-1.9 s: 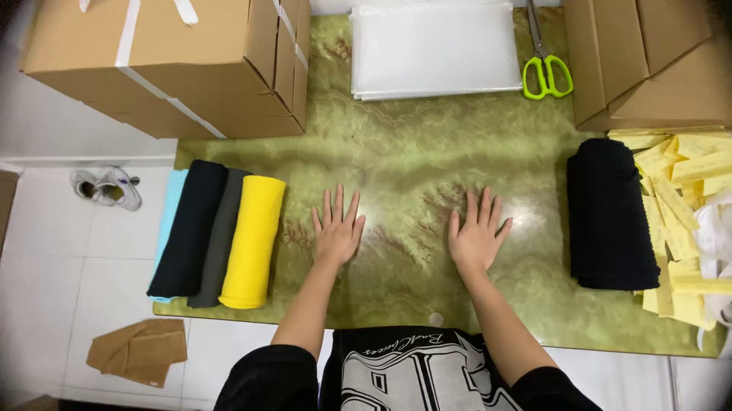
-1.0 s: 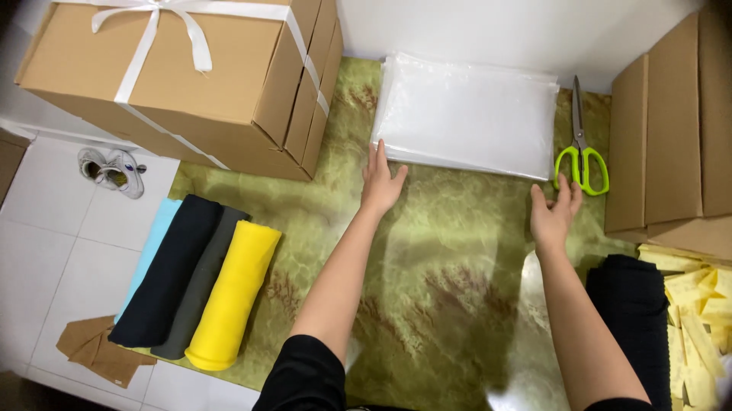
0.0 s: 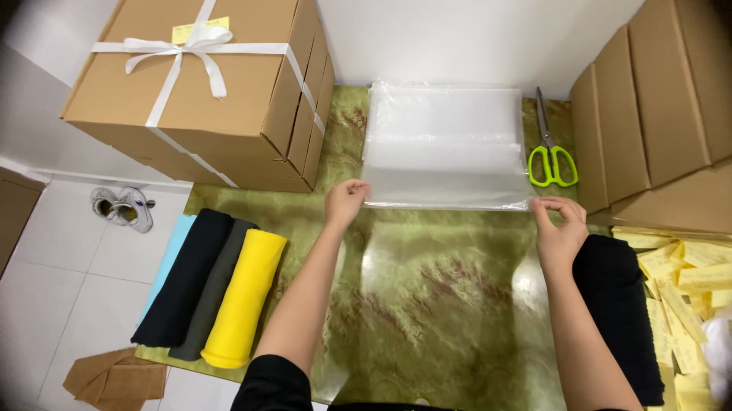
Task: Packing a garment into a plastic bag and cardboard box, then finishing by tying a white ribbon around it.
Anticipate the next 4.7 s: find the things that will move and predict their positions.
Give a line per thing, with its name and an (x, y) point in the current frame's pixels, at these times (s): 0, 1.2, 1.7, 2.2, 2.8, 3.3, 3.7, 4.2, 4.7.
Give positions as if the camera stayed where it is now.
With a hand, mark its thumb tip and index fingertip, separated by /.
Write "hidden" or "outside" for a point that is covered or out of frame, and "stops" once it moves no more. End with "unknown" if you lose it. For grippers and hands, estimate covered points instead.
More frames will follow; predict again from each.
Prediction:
clear plastic zip bag: (447, 169) (441, 223) (426, 222) (428, 182) (422, 189) (433, 173) (439, 203) (424, 219) (419, 213)
left hand: (369, 190)/(369, 186) (328, 174)/(342, 146) (331, 157)/(350, 131) (313, 122)/(333, 118) (315, 145)/(318, 147) (338, 164)/(344, 158) (343, 223)/(350, 217) (365, 296)/(373, 283) (377, 308)/(373, 283)
right hand: (534, 202)/(538, 204) (563, 210)/(552, 208) (495, 280)/(483, 263) (564, 191)/(573, 192) (538, 183)/(516, 197) (545, 178)/(548, 163) (551, 211)/(561, 203) (540, 277)/(539, 266) (516, 267)/(516, 267)

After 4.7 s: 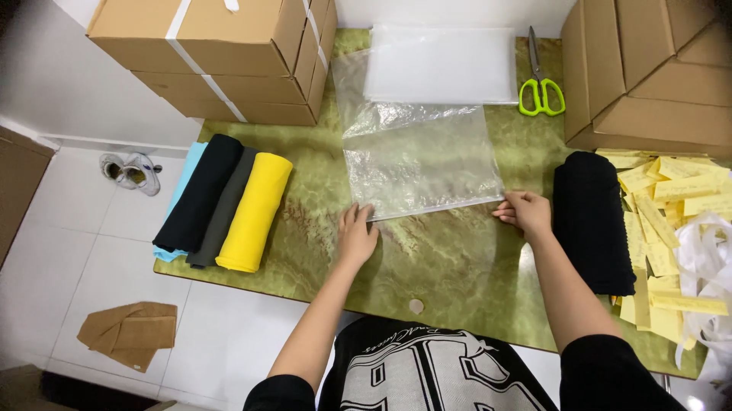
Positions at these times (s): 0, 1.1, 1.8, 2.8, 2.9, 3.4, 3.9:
clear plastic zip bag: (415, 139) (418, 146) (424, 147) (428, 146) (430, 147) stops
left hand: (375, 228)/(372, 207) (470, 226)/(470, 224) (495, 224)/(494, 221) (390, 224)/(387, 226) (361, 224)/(359, 226) (385, 235)/(379, 224) (409, 222)/(405, 210)
right hand: (506, 194)/(505, 196) (490, 220)/(487, 223) (505, 217)/(499, 226) (510, 223)/(505, 227) (515, 223)/(510, 227) (523, 218)/(518, 223) (527, 212)/(521, 219)

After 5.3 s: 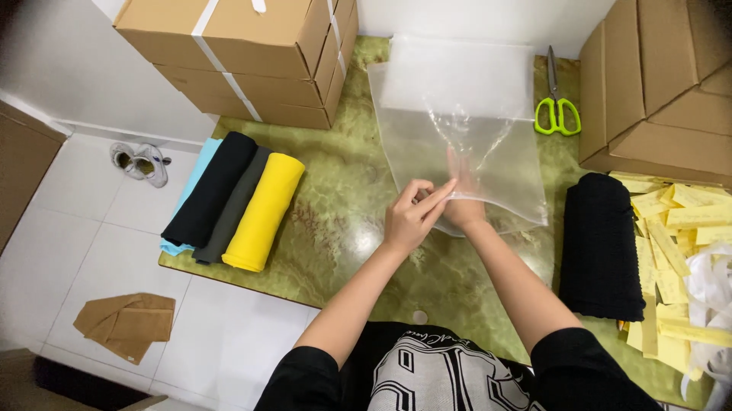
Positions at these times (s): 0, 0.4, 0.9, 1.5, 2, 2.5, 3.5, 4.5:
clear plastic zip bag: (457, 146) (462, 169) (458, 175) (446, 180) (463, 181) (465, 180) (447, 170) (471, 183)
rolled black garment: (600, 247) (600, 247) (593, 243) (547, 281) (565, 296) (503, 276) (487, 216) (474, 203)
left hand: (446, 195)/(452, 183) (431, 229)/(442, 214) (433, 240)/(440, 219) (433, 233)/(429, 211) (488, 252)/(491, 226) (481, 257)/(494, 245) (433, 266)/(446, 253) (410, 265)/(406, 231)
right hand: (435, 193)/(448, 147) (451, 241)/(452, 214) (602, 233)/(628, 231) (534, 270)/(579, 274) (565, 287)/(604, 307) (497, 268)/(532, 262) (479, 230)/(493, 235) (501, 260)/(547, 229)

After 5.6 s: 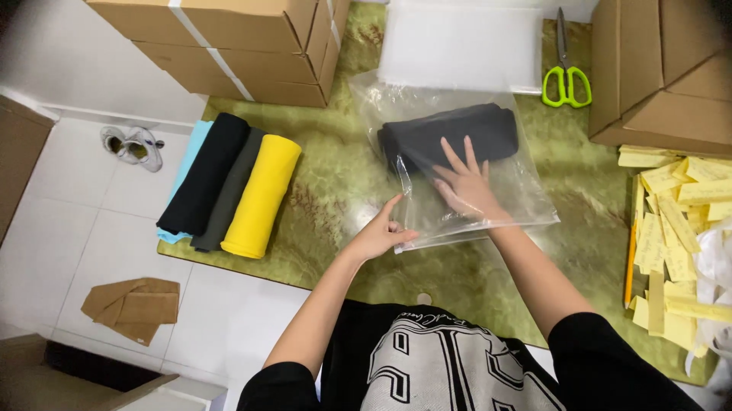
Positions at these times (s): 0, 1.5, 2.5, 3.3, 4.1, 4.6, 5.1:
clear plastic zip bag: (455, 162) (421, 181) (432, 181) (425, 189) (408, 191) stops
rolled black garment: (448, 139) (405, 136) (396, 108) (399, 116) (393, 122) (403, 114) (403, 114)
left hand: (415, 236)/(400, 195) (387, 245)/(368, 220) (379, 227)/(371, 223) (363, 223)/(366, 226) (338, 222)/(336, 223) (379, 162)/(370, 129) (373, 185)/(366, 158)
right hand: (436, 183)/(433, 169) (393, 167)/(390, 141) (463, 193)/(481, 160) (510, 248)/(506, 258) (465, 206)/(468, 192) (399, 153)/(393, 121) (397, 182)/(398, 157)

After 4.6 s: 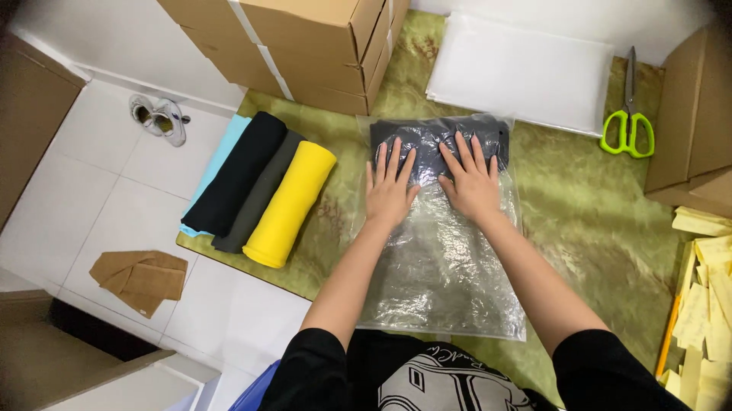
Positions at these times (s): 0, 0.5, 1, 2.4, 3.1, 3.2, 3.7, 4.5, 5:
clear plastic zip bag: (441, 226) (440, 220) (439, 220) (456, 210) (453, 212) (455, 212) (456, 218) (452, 212) (457, 215)
left hand: (417, 185)/(414, 150) (407, 207)/(403, 178) (403, 212)/(398, 185) (445, 233)/(438, 206) (416, 259)/(413, 233) (415, 260)/(413, 234) (484, 277)/(486, 258) (487, 268)/(488, 247) (364, 255)/(366, 251)
right hand: (440, 179)/(439, 145) (433, 209)/(438, 183) (426, 211)/(427, 189) (455, 233)/(462, 208) (516, 265)/(530, 249) (529, 270)/(546, 252) (538, 283)/(538, 274) (497, 259)/(493, 249) (516, 246)/(510, 246)

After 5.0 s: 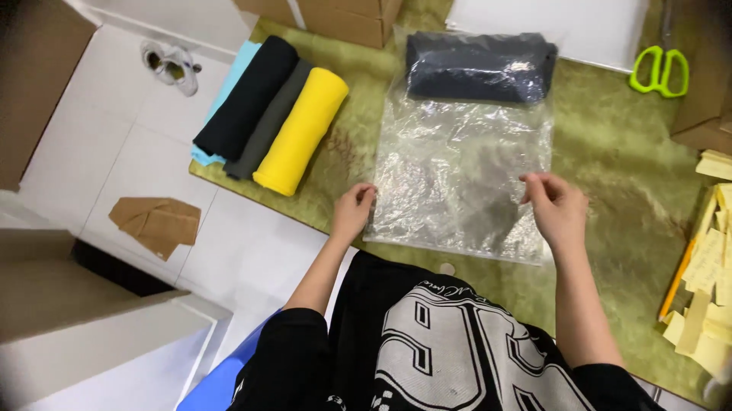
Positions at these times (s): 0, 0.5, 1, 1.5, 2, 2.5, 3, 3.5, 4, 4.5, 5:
clear plastic zip bag: (469, 148) (470, 144) (474, 146) (473, 134) (471, 129) (470, 142) (468, 149) (474, 105) (493, 45) (464, 139) (463, 143)
rolled black garment: (480, 67) (480, 67) (480, 67) (480, 67) (480, 67) (480, 67) (480, 67) (484, 48) (488, 38) (468, 118) (468, 122)
left hand: (372, 191)/(374, 188) (372, 221)/(368, 211) (399, 191)/(395, 192) (406, 173)/(402, 174) (378, 159)/(377, 160) (356, 150)/(369, 167) (384, 137)/(381, 139) (388, 70)/(394, 75) (382, 38)/(383, 46) (378, 170)/(369, 185) (379, 164)/(375, 167)
right hand: (528, 178)/(521, 179) (378, 242)/(373, 217) (403, 187)/(400, 188) (426, 189)/(425, 190) (539, 223)/(541, 220) (562, 201)/(556, 208) (558, 145)/(557, 151) (593, 83)/(582, 90) (616, 58)/(612, 63) (535, 203)/(540, 203) (523, 175)/(526, 177)

